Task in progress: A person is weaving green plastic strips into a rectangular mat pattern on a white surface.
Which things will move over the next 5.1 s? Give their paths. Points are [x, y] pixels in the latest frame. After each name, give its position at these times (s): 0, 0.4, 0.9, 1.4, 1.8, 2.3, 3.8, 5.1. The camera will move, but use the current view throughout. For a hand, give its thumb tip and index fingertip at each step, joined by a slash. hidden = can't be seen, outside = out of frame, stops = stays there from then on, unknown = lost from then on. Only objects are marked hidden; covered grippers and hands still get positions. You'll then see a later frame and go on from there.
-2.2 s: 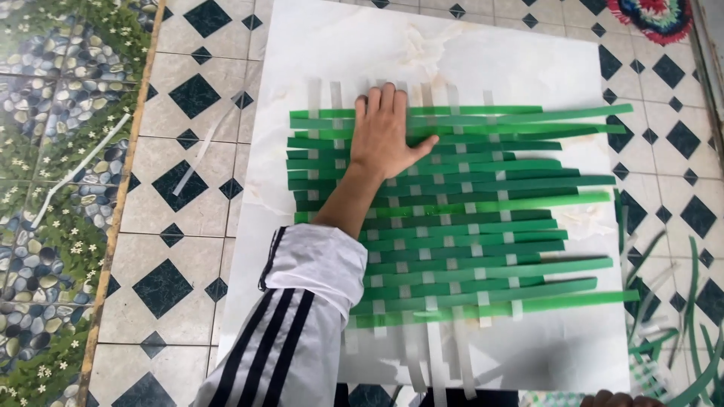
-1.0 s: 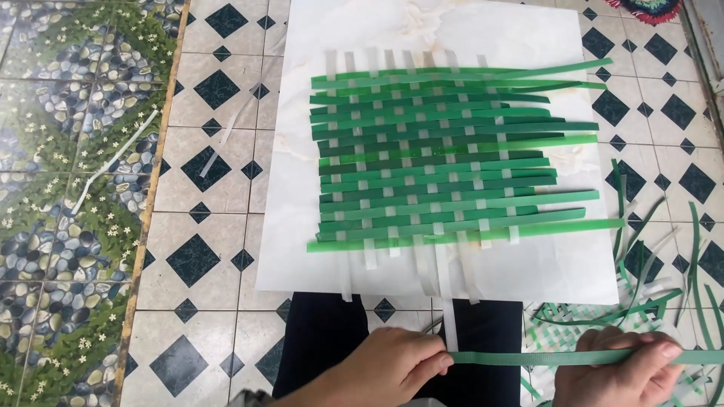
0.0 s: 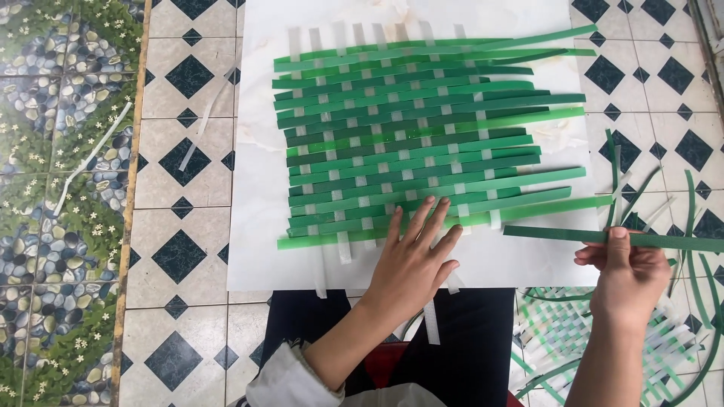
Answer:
long dark green plastic strip: [639, 240] [630, 214] [631, 208] [630, 215] [609, 209] [612, 212] [600, 286] [568, 278]
green and white woven strip mat: [405, 136] [405, 136] [405, 136] [405, 136] [405, 136] [398, 134] [393, 179] [394, 179]
left hand: [454, 263]/[457, 230] [450, 262]/[459, 228] [452, 263]/[458, 225] [448, 266]/[456, 229] [448, 267]/[452, 233] [448, 268]/[447, 235] [433, 320]/[433, 283] [432, 313]/[440, 285]
right hand: [620, 225]/[601, 238] [605, 202]/[586, 219] [606, 197]/[578, 226] [611, 205]/[598, 216] [566, 205]/[562, 217] [568, 206]/[565, 219] [557, 277]/[542, 290] [543, 271]/[528, 279]

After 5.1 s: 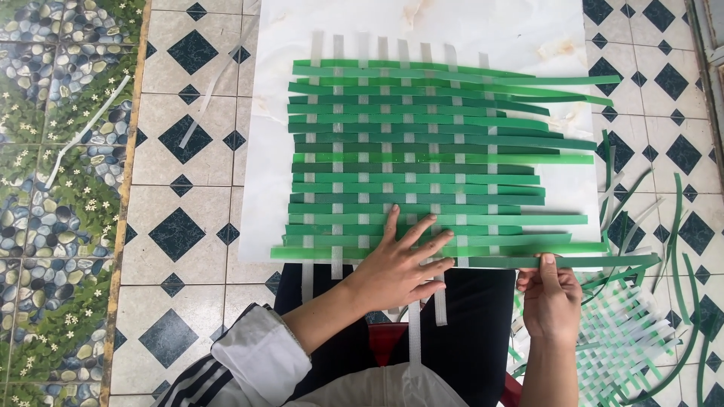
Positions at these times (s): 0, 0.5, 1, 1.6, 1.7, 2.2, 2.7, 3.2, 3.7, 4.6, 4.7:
long dark green plastic strip: [571, 262] [584, 205] [589, 208] [594, 206] [596, 205] [601, 203] [580, 211] [600, 204] [601, 215] [583, 209] [584, 212]
green and white woven strip mat: [412, 158] [420, 110] [425, 107] stops
left hand: [443, 289]/[452, 262] [439, 228]/[458, 200] [434, 222]/[430, 207] [437, 206]/[437, 214] [437, 204]/[437, 213] [441, 208]/[438, 218] [442, 226]/[443, 212] [441, 212]/[441, 213] [442, 207]/[443, 210] [418, 260]/[440, 209] [418, 263]/[432, 214]
right hand: [548, 255]/[533, 263] [545, 204]/[534, 207] [528, 201]/[543, 203] [528, 200]/[541, 202] [527, 200]/[540, 202] [526, 204]/[538, 202] [532, 205]/[538, 206] [529, 207]/[542, 203] [534, 210]/[545, 206] [511, 206]/[525, 212] [510, 207]/[524, 214]

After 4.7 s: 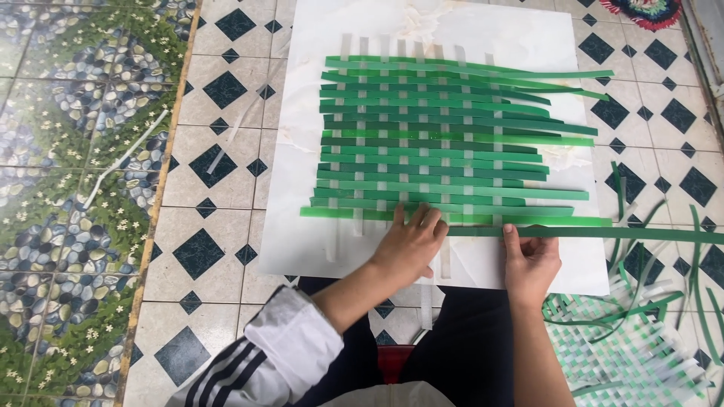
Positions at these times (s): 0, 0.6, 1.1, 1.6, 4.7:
long dark green plastic strip: [583, 232] [560, 230] [546, 223] [548, 224] hidden
left hand: [424, 278]/[437, 232] [439, 277]/[436, 228] [430, 278]/[428, 234] [406, 240]/[410, 224] [424, 227]/[422, 209]
right hand: [512, 227]/[526, 234] [515, 225]/[527, 236] [493, 223]/[505, 245] [494, 223]/[506, 241] unknown

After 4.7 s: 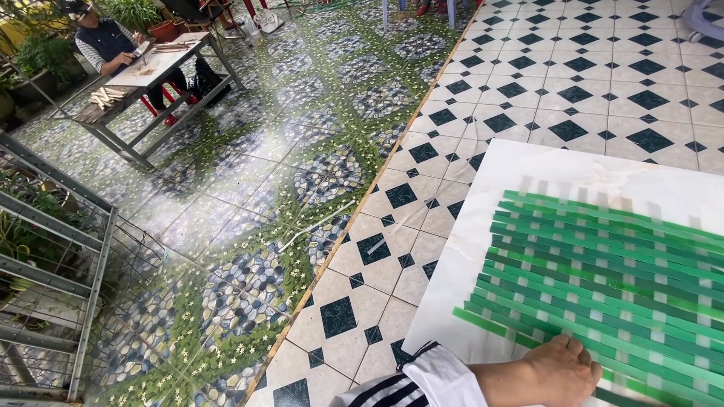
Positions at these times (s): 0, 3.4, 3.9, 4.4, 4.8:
left hand: [586, 390]/[586, 369] [529, 371]/[546, 371] [536, 364]/[539, 365] [536, 368]/[548, 360] [536, 361]/[543, 348]

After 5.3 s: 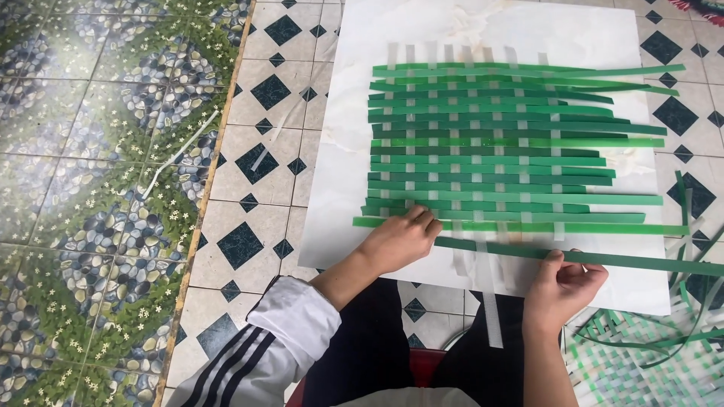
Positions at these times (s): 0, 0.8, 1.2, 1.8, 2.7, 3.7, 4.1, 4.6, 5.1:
long dark green plastic strip: [583, 258] [577, 261] [570, 249] [572, 232] [604, 244] [604, 240] [592, 239] [562, 242] [549, 240]
left hand: [421, 229]/[426, 228] [420, 235]/[431, 235] [410, 261]/[437, 226] [403, 231]/[440, 221] [429, 257]/[425, 243] [429, 232]/[426, 226] [430, 235]/[423, 214] [422, 230]/[425, 206] [418, 227]/[424, 211]
right hand: [559, 255]/[578, 266] [550, 256]/[565, 256] [540, 247]/[556, 258] [540, 236]/[554, 244] [545, 244]/[566, 249] [544, 238]/[573, 239] [546, 238]/[576, 239] [543, 237]/[570, 249] [536, 233]/[564, 255]

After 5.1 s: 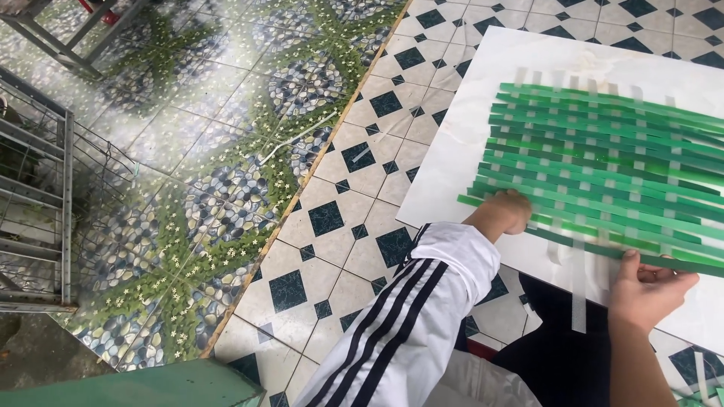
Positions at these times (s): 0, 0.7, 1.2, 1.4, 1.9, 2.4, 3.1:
long dark green plastic strip: [645, 259] [689, 264] [687, 265] [695, 268] [707, 275] [652, 286] [651, 295]
green and white woven strip mat: [605, 162] [605, 162] [605, 162] [605, 162] [610, 160] [636, 162] [619, 153]
left hand: [509, 222]/[516, 214] [514, 214]/[507, 197] [510, 213]/[509, 213] [515, 217]/[507, 201] [503, 216]/[507, 210] [512, 222]/[509, 220] [499, 222]/[512, 216]
right hand: [632, 251]/[659, 275] [630, 254]/[662, 263] [629, 255]/[663, 265] [630, 256]/[665, 264] [621, 257]/[657, 267] [621, 273]/[619, 280] [640, 284]/[654, 300]

